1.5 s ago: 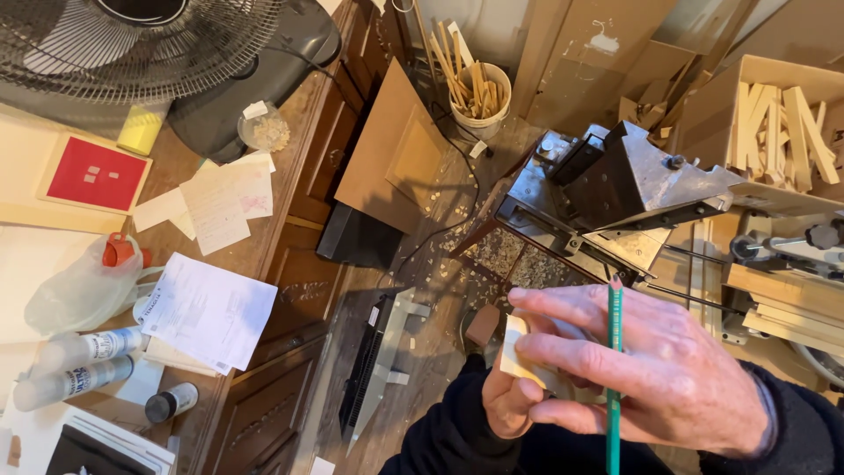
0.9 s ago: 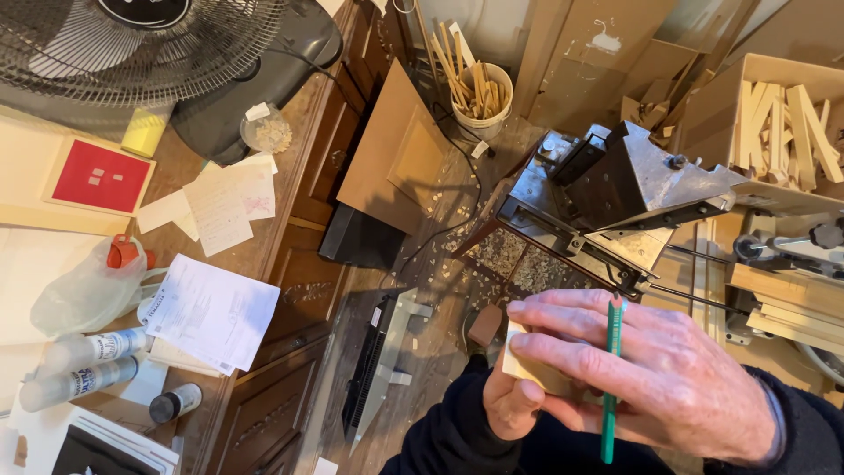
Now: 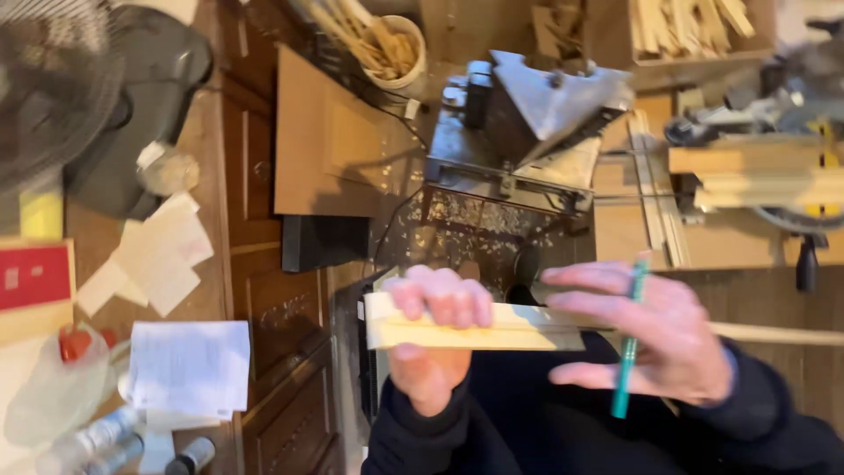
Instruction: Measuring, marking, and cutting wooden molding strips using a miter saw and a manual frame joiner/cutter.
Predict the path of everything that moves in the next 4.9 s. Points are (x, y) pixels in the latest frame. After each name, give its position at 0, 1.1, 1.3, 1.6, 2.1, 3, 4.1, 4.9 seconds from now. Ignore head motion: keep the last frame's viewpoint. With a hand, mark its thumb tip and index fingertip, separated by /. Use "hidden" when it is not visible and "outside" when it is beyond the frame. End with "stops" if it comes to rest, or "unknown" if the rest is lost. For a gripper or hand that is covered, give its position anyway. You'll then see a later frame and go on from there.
teal pencil: (629, 338) (651, 332) (645, 333) (692, 344) (672, 358) (667, 359) (617, 338) (696, 219)
long wooden molding strip: (686, 329) (746, 311) (718, 311) (723, 301) (681, 301) (672, 301) (691, 309) (694, 277)
short mitered molding piece: (475, 336) (482, 318) (475, 323) (453, 313) (460, 305) (456, 307) (456, 306) (665, 177)
left hand: (415, 365)/(433, 330) (430, 354)/(452, 267) (550, 347)/(523, 270) (540, 317)/(518, 270) (542, 311)/(521, 265) (541, 316)/(520, 269) (511, 312)/(494, 266) (502, 264)/(503, 254)
right hand: (561, 375)/(565, 301) (587, 345)/(585, 304) (584, 347)/(583, 305) (627, 344)/(620, 296) (638, 337)/(631, 323) (622, 339)/(622, 320) (592, 345)/(587, 308) (672, 220)/(682, 220)

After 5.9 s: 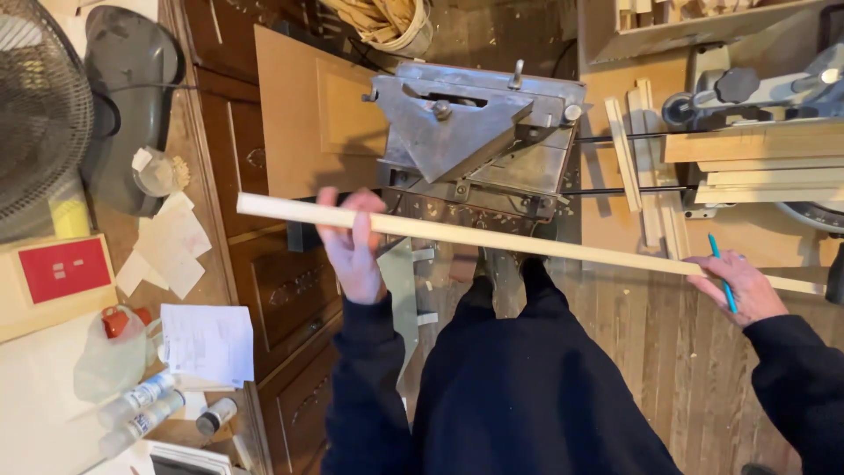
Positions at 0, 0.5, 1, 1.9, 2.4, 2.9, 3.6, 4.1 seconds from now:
teal pencil: (723, 273) (679, 271) (699, 254) (774, 225) (630, 198) (585, 211) (532, 227) (525, 214)
long wooden molding strip: (534, 245) (515, 230) (515, 213) (565, 188) (589, 177) (626, 175) (577, 174) (562, 165)
left hand: (362, 216)/(332, 191) (322, 180)/(322, 164) (329, 180)/(332, 163) (393, 172)/(398, 152) (390, 165)/(407, 140) (389, 161)/(409, 137) (406, 161)/(410, 146) (402, 159)/(406, 143)
right hand: (692, 279)/(690, 260) (649, 273)/(653, 263) (662, 255)/(675, 250) (728, 224)/(750, 228) (607, 196)/(616, 187) (555, 200)/(561, 183) (538, 203)/(537, 185) (524, 204)/(521, 187)

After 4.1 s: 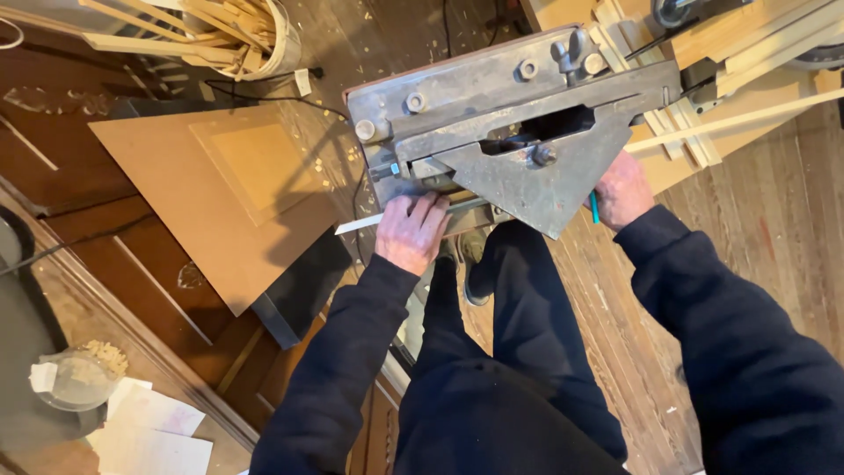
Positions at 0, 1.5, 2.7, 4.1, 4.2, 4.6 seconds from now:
teal pencil: (595, 206) (590, 169) outside (635, 167) (627, 167) (634, 160)
long wooden molding strip: (646, 142) (704, 128) outside (808, 131) stops
right hand: (586, 195)/(577, 178) (562, 191)/(576, 174) (779, 155)/(804, 147) (611, 136)/(609, 137) (614, 136)/(611, 141) (629, 130)/(612, 146)

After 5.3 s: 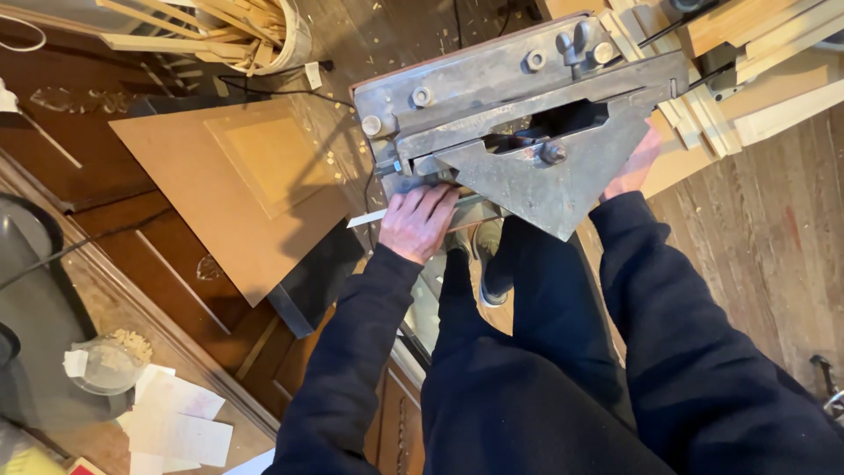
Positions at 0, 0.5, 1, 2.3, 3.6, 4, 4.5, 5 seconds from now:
right hand: (637, 119)/(623, 126) (620, 122)/(612, 129) (619, 118)/(613, 138) (635, 114)/(622, 122) (647, 115)/(626, 111) (637, 117)/(621, 124) (618, 123)/(617, 125) (631, 113)/(621, 126)

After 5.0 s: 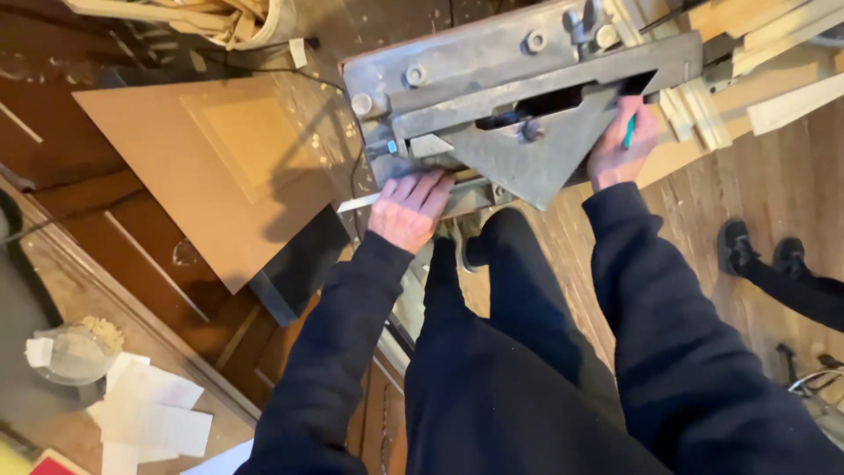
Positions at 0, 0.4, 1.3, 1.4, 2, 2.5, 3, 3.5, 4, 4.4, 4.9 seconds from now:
teal pencil: (629, 132) hidden hidden hidden (625, 142) (618, 131) (613, 147) (650, 174) (649, 84) (799, 328) outside
short mitered molding piece: (670, 108) (670, 108) (670, 108) (670, 108) (670, 108) (670, 108) (670, 108) (670, 108) (651, 69) outside hidden
short mitered molding piece: (409, 193) (410, 201) (408, 198) (409, 199) (416, 203) (413, 204) (399, 243) (421, 292) (448, 310) (571, 335) (697, 244)
left hand: (438, 204)/(452, 179) (440, 200)/(450, 179) (437, 202)/(448, 178) (437, 202)/(449, 179) (443, 208)/(451, 185) (449, 207)/(450, 188) (421, 254)/(435, 231) (421, 298)/(423, 283) (441, 329)/(444, 303) (577, 324)/(599, 287) (719, 220)/(732, 100)
right hand: (629, 108)/(618, 121) (613, 113)/(615, 112) (625, 113)/(617, 114) (622, 113)/(616, 114) (620, 110)/(600, 117) (607, 113)/(609, 96) (602, 113)/(603, 97) (645, 148)/(640, 144) (624, 111)/(631, 103) (741, 311)/(750, 283) (743, 288)/(823, 249)

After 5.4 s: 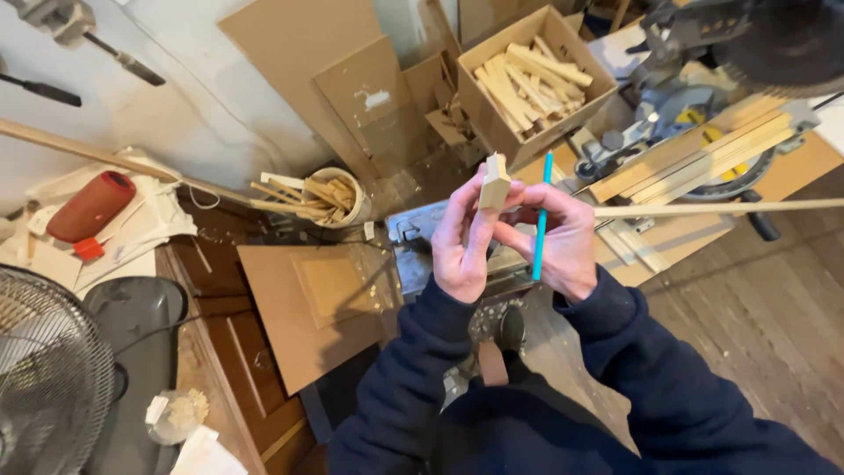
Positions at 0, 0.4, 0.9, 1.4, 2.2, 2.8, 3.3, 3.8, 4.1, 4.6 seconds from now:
teal pencil: (542, 218) (532, 217) (621, 53) (611, 27) (653, 317) (679, 312) (647, 357) (645, 382) (698, 341) (738, 213)
long wooden molding strip: (719, 208) (719, 208) (719, 208) (719, 208) (719, 208) (719, 208) (719, 208) (719, 208) (719, 208) (783, 219)
short mitered molding piece: (500, 187) (488, 173) (580, 24) (591, 29) (674, 232) (674, 269) (626, 325) (656, 349) (760, 321) (771, 311)
short mitered molding piece: (491, 185) (468, 185) (550, 42) (585, 44) (596, 290) (629, 297) (597, 338) (596, 357) (664, 333) (667, 320)
left hand: (488, 211)/(487, 171) (474, 208)/(483, 178) (399, 237)/(379, 190) (400, 352)/(396, 330) (613, 305)/(608, 281) (612, 332)/(592, 287) (650, 455)/(627, 397) (600, 363)/(588, 313) (656, 387)/(638, 340) (653, 326)/(639, 312)
right hand: (493, 229)/(502, 201) (483, 230)/(492, 197) (562, 78)/(568, 61) (583, 36)/(594, 24) (607, 327)/(609, 308) (626, 330)/(634, 301) (596, 365)/(605, 337) (599, 381)/(603, 353) (651, 344)/(668, 333) (708, 231)/(701, 204)

